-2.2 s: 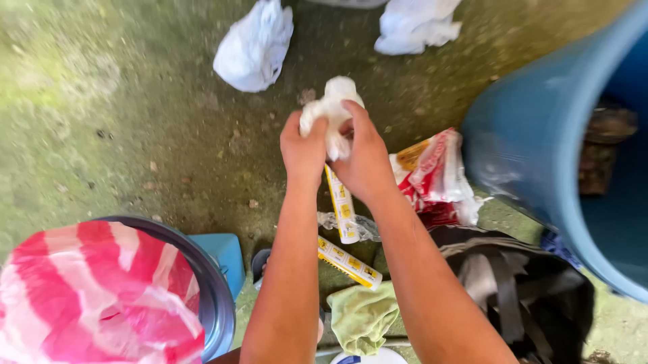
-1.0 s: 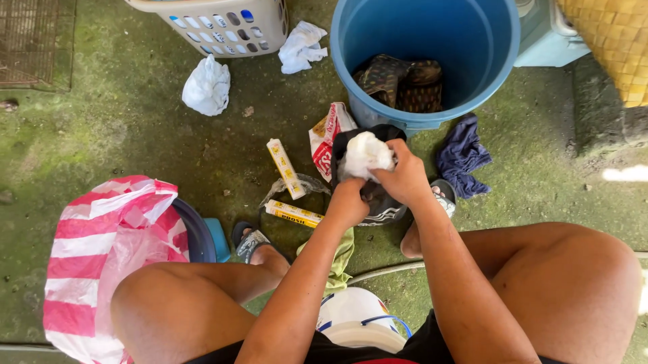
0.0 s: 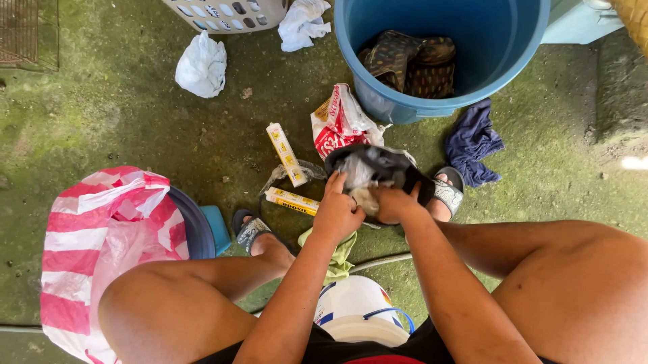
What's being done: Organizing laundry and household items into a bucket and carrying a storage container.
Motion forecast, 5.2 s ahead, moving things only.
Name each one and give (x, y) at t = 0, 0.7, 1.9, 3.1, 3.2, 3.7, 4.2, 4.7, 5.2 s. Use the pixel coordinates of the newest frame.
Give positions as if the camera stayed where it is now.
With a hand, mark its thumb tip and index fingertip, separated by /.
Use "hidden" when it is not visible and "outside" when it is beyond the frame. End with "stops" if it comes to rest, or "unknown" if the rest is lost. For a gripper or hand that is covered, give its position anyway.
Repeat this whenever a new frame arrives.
cream-white crumpled plastic bag: (361, 188) (366, 181) (363, 161) (363, 161) (363, 161) (363, 161) (363, 161) hidden hidden
small white crumpled plastic bag: (303, 24) (303, 24) (303, 24) (279, 46) (277, 51) (279, 47) (346, 94) (354, 152) (351, 155)
black Adidas bag: (383, 180) (380, 178) (320, 184) (320, 184) (320, 184) (320, 184) (320, 184) (381, 161) (381, 186)
left hand: (360, 210)/(351, 216) (367, 221)/(357, 217) (289, 118)/(283, 102) (280, 81)/(260, 55) (279, 85)/(258, 65) (279, 85)/(278, 70) (340, 110)/(334, 92) (349, 173)/(342, 159) (331, 177)/(332, 150)
right hand: (372, 212)/(369, 184) (387, 195)/(387, 180) (296, 119)/(303, 85) (282, 83)/(281, 58) (281, 87)/(285, 57) (286, 90)/(287, 63) (347, 118)/(353, 85) (357, 171)/(352, 154) (351, 187)/(349, 178)

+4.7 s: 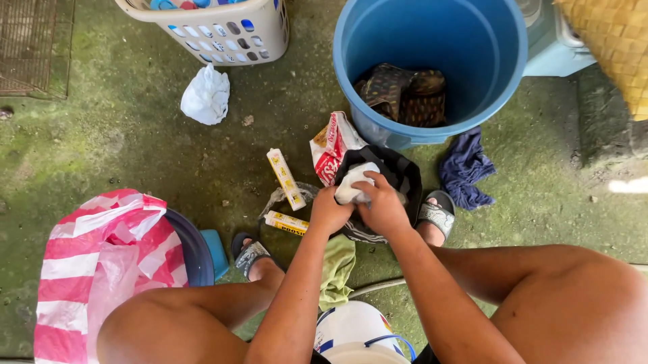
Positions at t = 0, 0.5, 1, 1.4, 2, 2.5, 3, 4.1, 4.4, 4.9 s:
bluish-white crumpled plastic bag: (206, 96) (206, 96) (206, 96) (206, 96) (206, 96) (169, 101) (191, 117) (371, 155) (360, 179) (378, 180)
black Adidas bag: (383, 190) (383, 214) (375, 204) (367, 229) stops
left hand: (351, 203)/(343, 189) (332, 208)/(332, 180) (338, 211)/(335, 178) (293, 176)/(280, 150) (204, 146)/(180, 132) (185, 119)/(139, 99) (207, 156)/(197, 145) (351, 184)/(345, 169) (370, 219)/(348, 169) (349, 204)/(347, 180)
right hand: (359, 203)/(354, 185) (352, 214)/(349, 205) (367, 196)/(364, 168) (303, 180)/(311, 139) (210, 151)/(203, 117) (193, 115)/(168, 80) (222, 150)/(215, 140) (363, 206)/(403, 143) (354, 217)/(392, 158) (374, 211)/(405, 162)

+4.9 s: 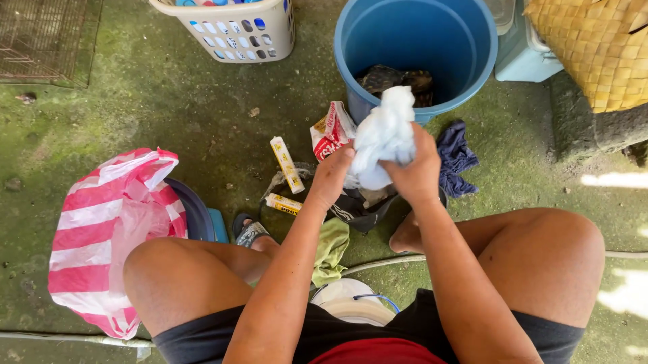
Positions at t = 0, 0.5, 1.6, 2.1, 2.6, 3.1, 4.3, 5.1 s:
bluish-white crumpled plastic bag: (383, 136) (353, 176) (336, 179) (331, 174) (339, 172) (341, 169) (347, 165) (329, 176)
black Adidas bag: (364, 206) (364, 206) (349, 184) (346, 180) (353, 180) (348, 180) (352, 162) (329, 179)
left hand: (357, 160)/(356, 143) (347, 192)/(339, 168) (319, 205)/(319, 186) (319, 220)/(310, 178) (317, 201)/(304, 171) (324, 210)/(321, 199) (327, 132)/(327, 116) (326, 130)/(330, 117)
right hand: (378, 162)/(405, 120) (366, 193)/(365, 161) (344, 194)/(343, 185) (335, 192)/(340, 172) (348, 210)/(345, 188) (357, 177)/(366, 154) (369, 116)/(388, 97) (329, 146)/(327, 84)

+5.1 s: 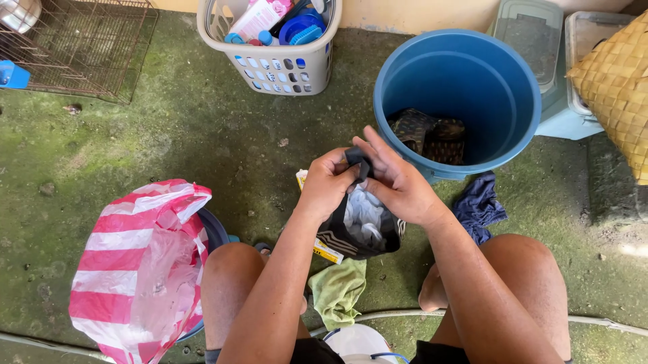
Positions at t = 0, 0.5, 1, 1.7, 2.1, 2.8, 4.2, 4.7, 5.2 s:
bluish-white crumpled plastic bag: (363, 212) (370, 208) (381, 216) (362, 203) (359, 202) (328, 190) (359, 181) hidden hidden
black Adidas bag: (361, 214) (356, 201) (371, 227) (357, 206) (351, 208) (335, 208) (351, 202) (365, 217) (381, 203)
left hand: (361, 168)/(365, 155) (362, 164)/(363, 168) (375, 193)/(364, 182) (352, 165)/(337, 164) (341, 156)/(334, 164) (290, 136)/(278, 147) (333, 149)/(334, 139) (333, 158)/(327, 151) (375, 183)/(379, 173)
right hand: (366, 185)/(368, 127) (376, 155)/(369, 146) (377, 154)/(383, 146) (362, 187)/(359, 164) (366, 186)/(355, 178) (376, 220)/(367, 210) (378, 165)/(376, 165) (391, 152)/(387, 154) (384, 154)/(389, 151)

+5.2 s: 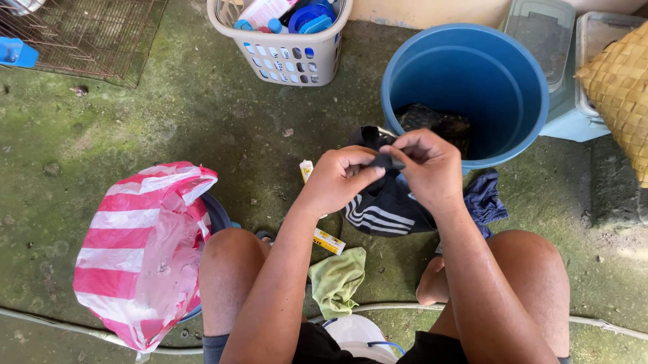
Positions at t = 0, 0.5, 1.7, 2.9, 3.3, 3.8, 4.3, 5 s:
black Adidas bag: (387, 197) (378, 191) (364, 191) (361, 192) (354, 192) (363, 167) (397, 183) (353, 199)
large blue bucket: (464, 97) (464, 97) (464, 97) (464, 97) (464, 97) (464, 97) (464, 97) (442, 111)
left hand: (382, 177)/(386, 168) (371, 165)/(369, 160) (367, 160)/(358, 154) (350, 153)/(342, 154) (331, 140)/(325, 143) (404, 171)/(397, 171) (356, 166)/(331, 158) (335, 183)/(301, 183)
right hand: (391, 149)/(396, 145) (373, 160)/(372, 152) (372, 180)/(371, 161) (384, 199)/(376, 194) (393, 217)/(386, 212) (379, 207)/(412, 148) (436, 187)/(448, 168) (383, 194)/(407, 179)

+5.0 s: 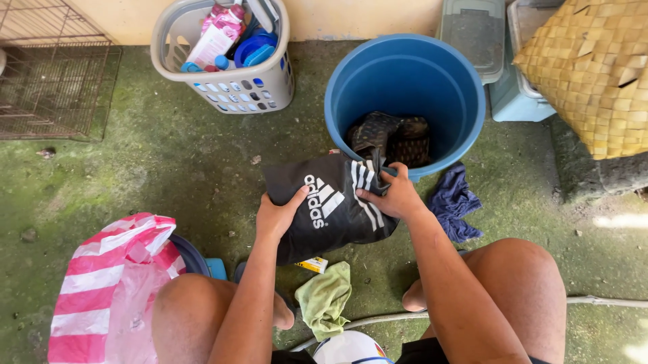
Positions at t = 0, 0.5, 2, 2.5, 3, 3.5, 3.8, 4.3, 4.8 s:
black Adidas bag: (329, 205) (298, 214) (398, 162) (385, 166) (375, 177) (379, 167) (376, 157) stops
large blue bucket: (404, 107) (401, 143) (383, 179) (383, 179) (383, 179) (383, 179) (390, 167) (396, 139) (376, 141)
left hand: (306, 191)/(274, 195) (279, 189)/(243, 192) (376, 193)/(348, 144) (375, 181)/(364, 145) (376, 182)/(361, 156) (359, 169)/(351, 146) (329, 198)/(314, 195) (333, 152)/(330, 135) (280, 208)/(277, 203)
right hand: (358, 197)/(382, 178) (338, 209)/(355, 201) (427, 194)/(436, 158) (377, 198)/(398, 156) (374, 206)/(389, 168) (372, 201)/(397, 155) (336, 250)/(338, 213) (331, 164)/(336, 145) (300, 187)/(292, 183)

